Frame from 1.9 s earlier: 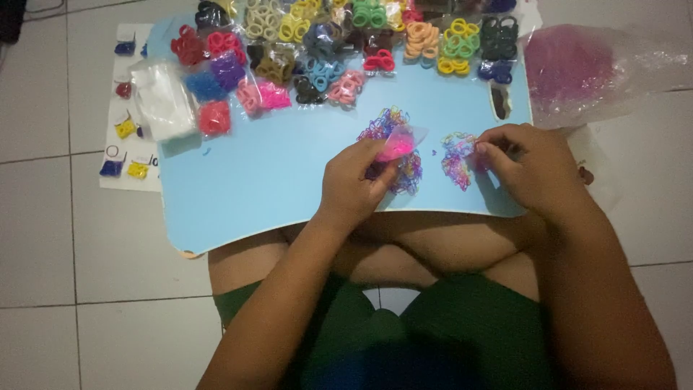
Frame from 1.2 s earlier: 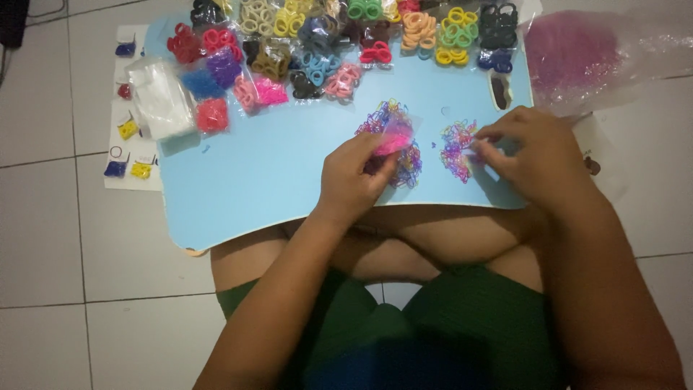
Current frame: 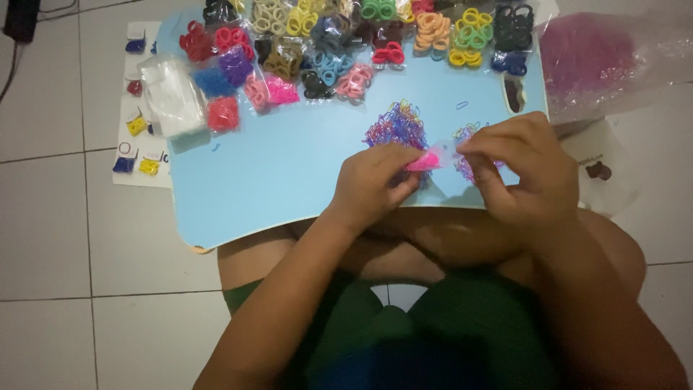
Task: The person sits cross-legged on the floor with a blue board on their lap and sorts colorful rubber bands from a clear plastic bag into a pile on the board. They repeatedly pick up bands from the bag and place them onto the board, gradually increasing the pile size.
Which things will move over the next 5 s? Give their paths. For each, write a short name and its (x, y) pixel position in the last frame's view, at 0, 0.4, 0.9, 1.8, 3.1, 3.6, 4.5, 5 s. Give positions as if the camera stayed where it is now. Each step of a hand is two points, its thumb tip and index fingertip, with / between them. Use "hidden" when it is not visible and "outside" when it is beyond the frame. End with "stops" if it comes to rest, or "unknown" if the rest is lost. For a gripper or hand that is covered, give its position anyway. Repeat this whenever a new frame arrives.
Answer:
small clear bag of pink rubber bands: (431, 158) (423, 153) (414, 139) (417, 140) (419, 141) (420, 144) (426, 152) (418, 140)
left hand: (419, 177)/(420, 155) (418, 170)/(421, 152) (410, 161)/(413, 141) (412, 160)/(414, 144) (414, 161)/(415, 145) (414, 164)/(419, 147) (417, 170)/(418, 151) (409, 160)/(412, 145)
right hand: (469, 149)/(460, 150) (497, 130)/(490, 122) (482, 138)/(483, 139) (497, 133)/(495, 135) (514, 130)/(513, 125) (515, 123)/(516, 126) (441, 165)/(441, 158) (490, 149)/(488, 145)

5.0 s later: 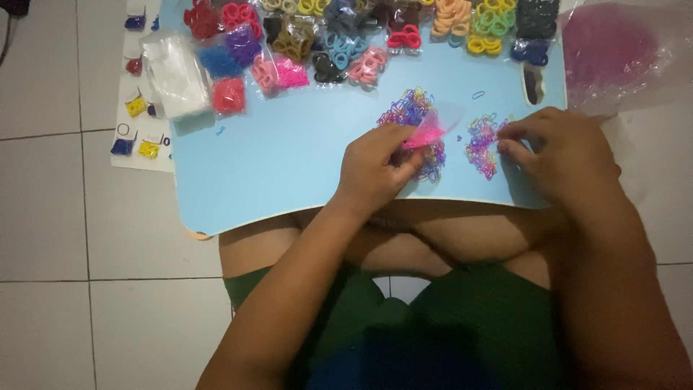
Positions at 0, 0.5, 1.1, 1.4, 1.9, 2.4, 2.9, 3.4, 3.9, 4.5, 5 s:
small clear bag of pink rubber bands: (431, 129) (432, 127) (432, 127) (433, 128) (434, 130) (437, 131) (446, 144) (435, 137) (424, 124) stops
left hand: (420, 150)/(425, 134) (424, 150)/(427, 133) (424, 151)/(427, 132) (423, 148)/(427, 134) (426, 151)/(428, 135) (426, 149)/(429, 133) (430, 160)/(434, 144) (427, 153)/(432, 136) (421, 145)/(423, 130) stops
right hand: (503, 142)/(500, 138) (502, 131)/(500, 132) (515, 139)/(512, 135) (503, 124)/(499, 115) (508, 126)/(507, 119) (515, 126)/(508, 119) (512, 128)/(512, 126) (521, 117)/(518, 115) (485, 158)/(489, 137) (510, 132)/(512, 127) (496, 158)/(490, 158)

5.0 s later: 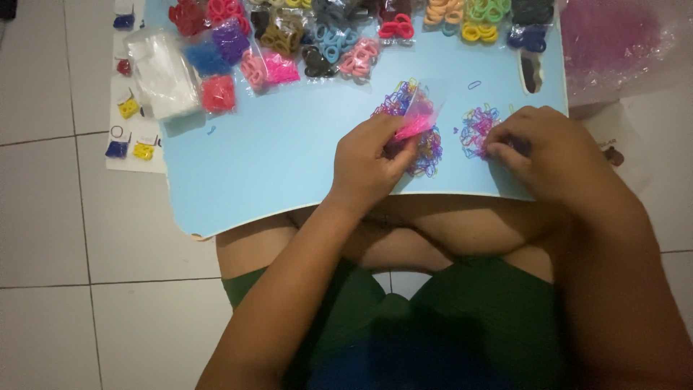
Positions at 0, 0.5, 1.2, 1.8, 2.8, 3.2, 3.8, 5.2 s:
small clear bag of pink rubber bands: (418, 117) (422, 120) (438, 139) (433, 133) (441, 141) (424, 127) (394, 104) (349, 104)
left hand: (412, 140)/(415, 124) (413, 142)/(419, 128) (422, 156)/(424, 136) (421, 151)/(422, 133) (426, 155)/(428, 138) (415, 147)/(420, 127) (393, 130)/(396, 117) (365, 115)/(360, 105)
right hand: (491, 150)/(485, 150) (502, 132)/(498, 130) (505, 124)/(508, 120) (519, 112)/(526, 107) (486, 128)/(488, 124) (512, 117)/(513, 113) (487, 140)/(486, 136) (507, 122)/(499, 120)

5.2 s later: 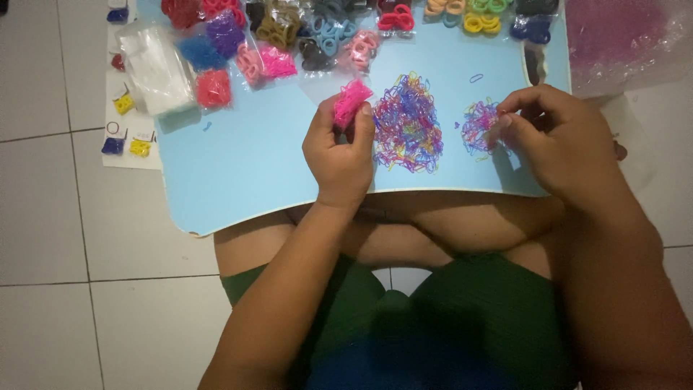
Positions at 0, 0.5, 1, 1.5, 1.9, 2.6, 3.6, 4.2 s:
small clear bag of pink rubber bands: (345, 99) (345, 98) (341, 99) (345, 98) (347, 98) (359, 100) (423, 125) (424, 124)
left hand: (362, 110)/(357, 100) (362, 109)/(357, 100) (359, 110)/(353, 99) (360, 108)/(353, 100) (362, 107)/(359, 99) (372, 109)/(369, 104) (409, 135)/(410, 123) (410, 137)/(410, 125)
right hand: (507, 117)/(500, 115) (499, 124)/(496, 122) (482, 119)/(480, 108) (393, 157)/(381, 140) (398, 138)/(396, 134) (413, 130)/(412, 120) (467, 110)/(465, 113) (466, 110)/(467, 110)

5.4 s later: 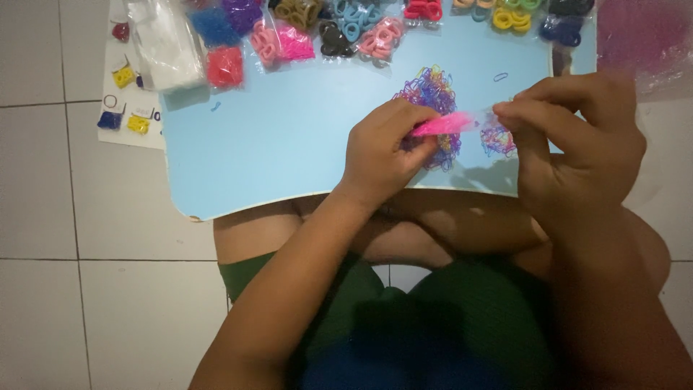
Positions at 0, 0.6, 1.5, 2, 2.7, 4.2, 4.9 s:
small clear bag of pink rubber bands: (449, 124) (390, 82) (402, 86) (426, 97) (458, 124) (398, 92) (461, 138)
left hand: (432, 133)/(437, 119) (403, 100)/(403, 87) (412, 107)/(413, 87) (426, 119)/(429, 99) (441, 143)/(449, 121) (413, 107)/(413, 91) (446, 157)/(452, 127)
right hand: (499, 105)/(501, 108) (449, 135)/(442, 121) (544, 123)/(548, 120) (539, 120)/(535, 128) (555, 107)/(551, 122) (546, 142)/(543, 147) (511, 135)/(518, 135)

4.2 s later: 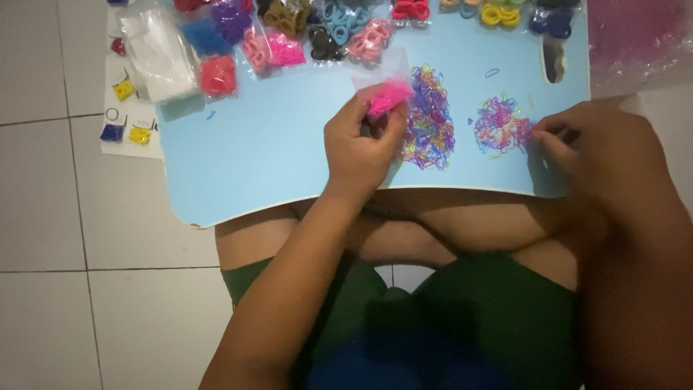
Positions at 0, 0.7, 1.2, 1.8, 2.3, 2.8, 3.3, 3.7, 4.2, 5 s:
small clear bag of pink rubber bands: (386, 92) (452, 135) (436, 112) (436, 113) (439, 117) (448, 128) stops
left hand: (401, 106)/(401, 91) (439, 154)/(442, 125) (425, 133)/(428, 109) (422, 132)/(427, 109) (429, 137)/(430, 112) (436, 144)/(437, 120) stops
right hand: (540, 135)/(537, 140) (498, 130)/(505, 130) (546, 104)/(549, 98) (529, 140)/(528, 139) (533, 139)/(532, 135) (488, 124)/(495, 120) (510, 138)/(513, 132) (483, 141)/(496, 136) (500, 126)/(499, 127) (502, 116)/(500, 107)

